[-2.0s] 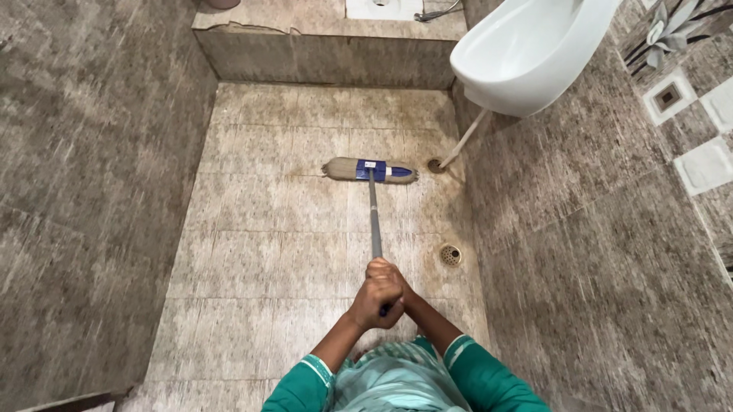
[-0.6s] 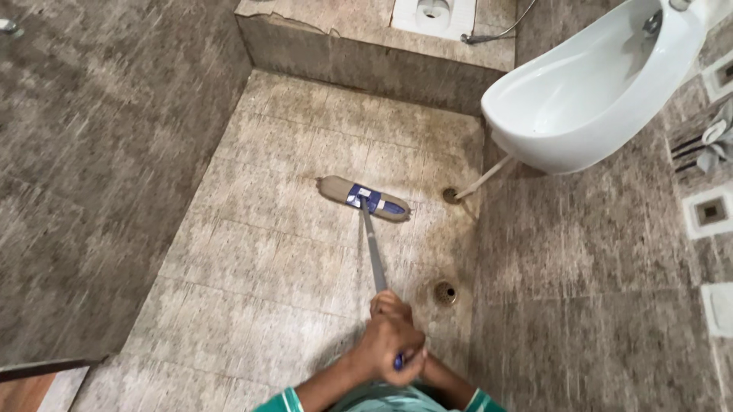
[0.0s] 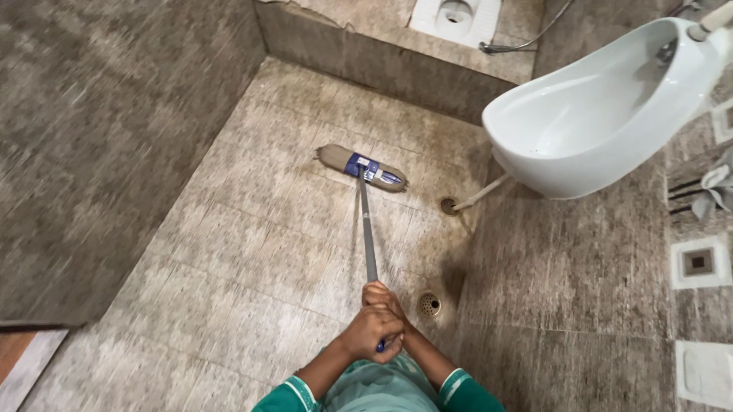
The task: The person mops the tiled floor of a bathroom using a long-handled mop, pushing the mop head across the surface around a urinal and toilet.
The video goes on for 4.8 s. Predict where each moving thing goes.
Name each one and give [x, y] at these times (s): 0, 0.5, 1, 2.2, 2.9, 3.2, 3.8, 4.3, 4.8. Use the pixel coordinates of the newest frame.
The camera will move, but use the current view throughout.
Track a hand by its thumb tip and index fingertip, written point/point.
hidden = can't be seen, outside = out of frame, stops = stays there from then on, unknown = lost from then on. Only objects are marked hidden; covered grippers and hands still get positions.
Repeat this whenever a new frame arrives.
long-handled mop with grey pole and blue-beige head: [366, 215] [363, 205] [353, 133] [338, 90] [357, 148] [360, 172] [350, 162] [352, 183] [348, 180]
left hand: [399, 342]/[394, 337] [407, 323]/[393, 323] [390, 226]/[379, 224] [363, 167]/[358, 167] [413, 237]/[407, 235] [427, 269]/[416, 268] [399, 254]/[391, 255] [408, 279]/[395, 279] [409, 268]/[399, 269]
right hand: [364, 304]/[370, 304] [369, 293]/[377, 296] [356, 213]/[364, 212] [336, 154]/[343, 156] [374, 224]/[378, 222] [374, 244]/[379, 251] [362, 241]/[366, 238] [363, 262]/[369, 261] [366, 257]/[369, 253]

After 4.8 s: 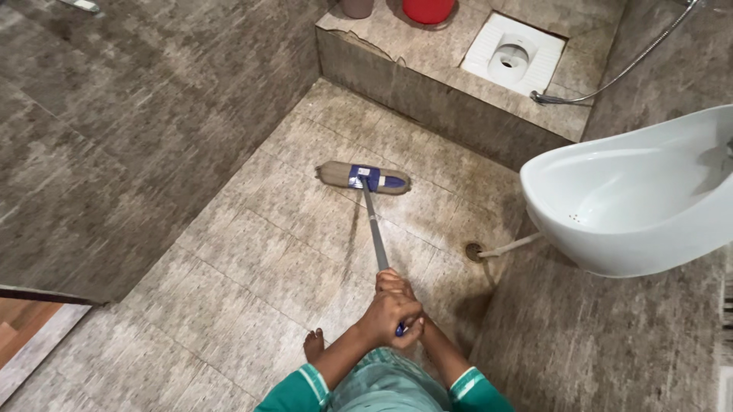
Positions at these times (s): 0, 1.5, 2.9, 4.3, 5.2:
long-handled mop with grey pole and blue-beige head: [372, 217] [347, 124] [336, 104] [343, 146] [347, 197]
left hand: [418, 322]/[408, 321] [373, 199]/[365, 197] [357, 169]/[350, 170] [371, 228]/[365, 226] [397, 276]/[385, 274]
right hand: [378, 297]/[382, 293] [350, 195]/[353, 192] [335, 169]/[339, 168] [343, 213]/[351, 215] [378, 263]/[370, 261]

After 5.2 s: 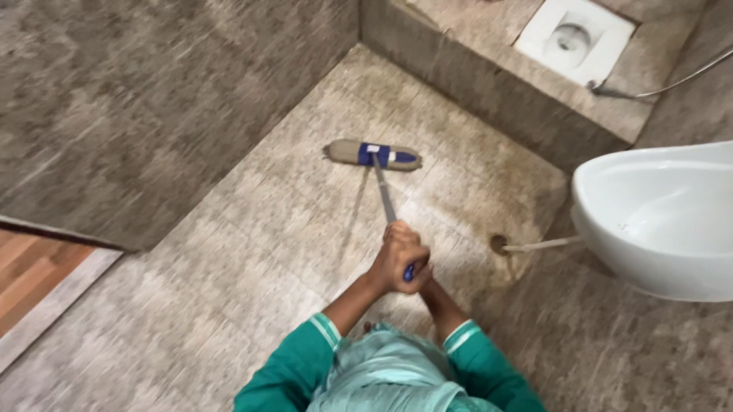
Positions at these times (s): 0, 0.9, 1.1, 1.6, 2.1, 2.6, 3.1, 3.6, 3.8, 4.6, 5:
long-handled mop with grey pole and blue-beige head: [383, 185] [364, 193] [363, 181] [352, 208] [345, 192] [340, 196] [334, 204] [335, 187] [335, 188] [336, 193] [338, 215]
left hand: [427, 276]/[415, 272] [400, 297]/[392, 299] [394, 274]/[386, 274] [412, 326]/[402, 323] [405, 294]/[398, 294] [400, 296]/[395, 289] [397, 297]/[387, 301] [390, 270]/[382, 270] [386, 275]/[377, 274] [387, 295]/[385, 288] [397, 312]/[389, 309]
right hand: [404, 256]/[395, 253] [365, 282]/[368, 274] [362, 260]/[367, 251] [364, 295]/[371, 295] [363, 272]/[370, 269] [357, 277]/[364, 274] [362, 278]/[363, 272] [359, 244]/[361, 252] [354, 257]/[356, 258] [354, 270]/[361, 268] [363, 288]/[370, 288]

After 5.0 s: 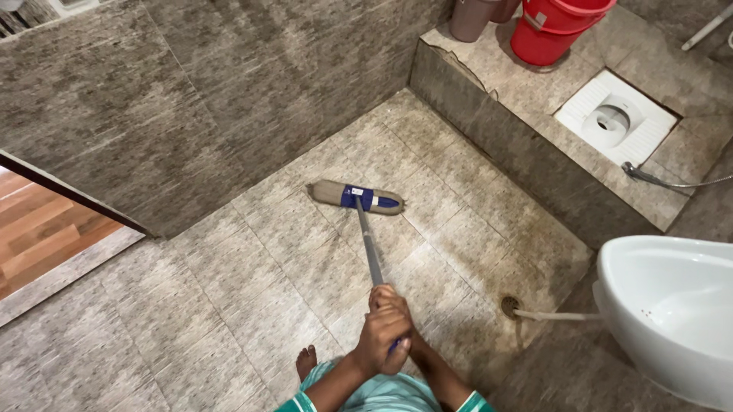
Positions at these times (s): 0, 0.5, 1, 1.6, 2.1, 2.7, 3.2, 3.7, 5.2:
long-handled mop with grey pole and blue-beige head: [366, 235] [369, 206] [371, 240] [375, 224] [369, 240] [370, 233] [370, 235] [365, 231] [369, 238]
left hand: [409, 341]/[400, 337] [404, 302]/[400, 296] [412, 382]/[404, 356] [424, 338]/[415, 322] [409, 352]/[420, 344] [416, 343]/[422, 332] [414, 335]/[420, 329] [417, 346]/[413, 328] [400, 359]/[401, 354]
right hand: [374, 311]/[381, 313] [372, 275]/[379, 280] [384, 318]/[387, 323] [387, 290]/[386, 288] [391, 295]/[394, 299] [384, 311]/[369, 314] [378, 320]/[366, 322] [373, 309]/[363, 310] [371, 354]/[367, 353]

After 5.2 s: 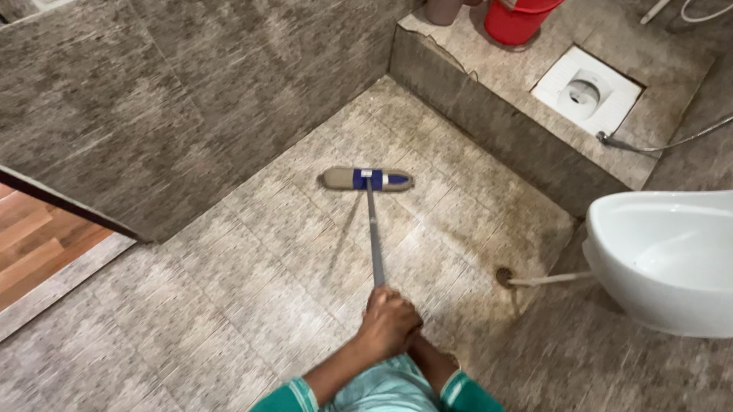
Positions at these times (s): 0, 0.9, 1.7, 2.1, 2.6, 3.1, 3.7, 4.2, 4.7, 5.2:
long-handled mop with grey pole and blue-beige head: [373, 221] [336, 293] [343, 304] [349, 282] [342, 303] [348, 285] [338, 313] [348, 290] [348, 307] [358, 294]
left hand: [417, 333]/[417, 329] outside outside outside/[354, 406] outside outside/[332, 407] outside outside/[328, 411] outside outside/[337, 408]
right hand: [385, 333]/[381, 333] [338, 404]/[323, 394] [336, 388]/[328, 381] [328, 371]/[323, 365] [323, 392]/[320, 384] [312, 369]/[312, 363] [301, 404]/[302, 402] [305, 374]/[307, 368] [312, 389]/[307, 388] [311, 372]/[310, 360]

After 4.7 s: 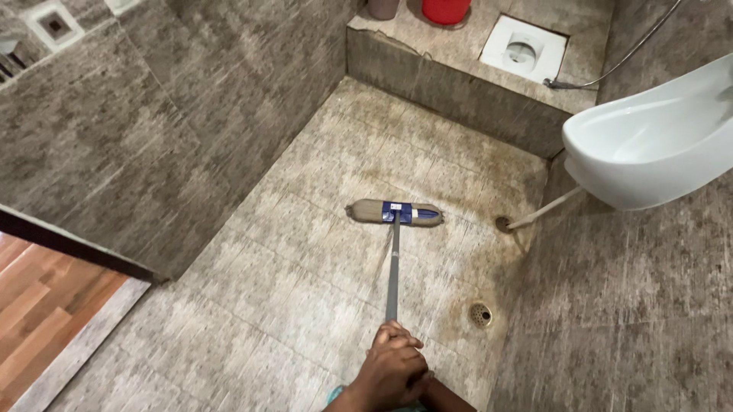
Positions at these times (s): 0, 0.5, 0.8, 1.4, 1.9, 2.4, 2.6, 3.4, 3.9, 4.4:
long-handled mop with grey pole and blue-beige head: [395, 254] [400, 240] [404, 255] [411, 240] [412, 252] [418, 235] [420, 249] [422, 251] [423, 240] [424, 258]
left hand: [428, 378]/[420, 371] [417, 344]/[417, 333] [437, 357]/[433, 359] [441, 349]/[438, 342] [461, 365]/[449, 361] [440, 349]/[441, 340] [441, 361]/[444, 356] [437, 353]/[442, 346] [434, 333]/[439, 326] [451, 363]/[458, 347]
right hand: [383, 340]/[378, 342] [379, 324]/[374, 315] [393, 325]/[389, 334] [394, 325]/[395, 326] [414, 326]/[406, 332] [410, 318]/[401, 319] [419, 326]/[411, 327] [407, 320]/[400, 327] [397, 322]/[395, 315] [418, 343]/[410, 331]

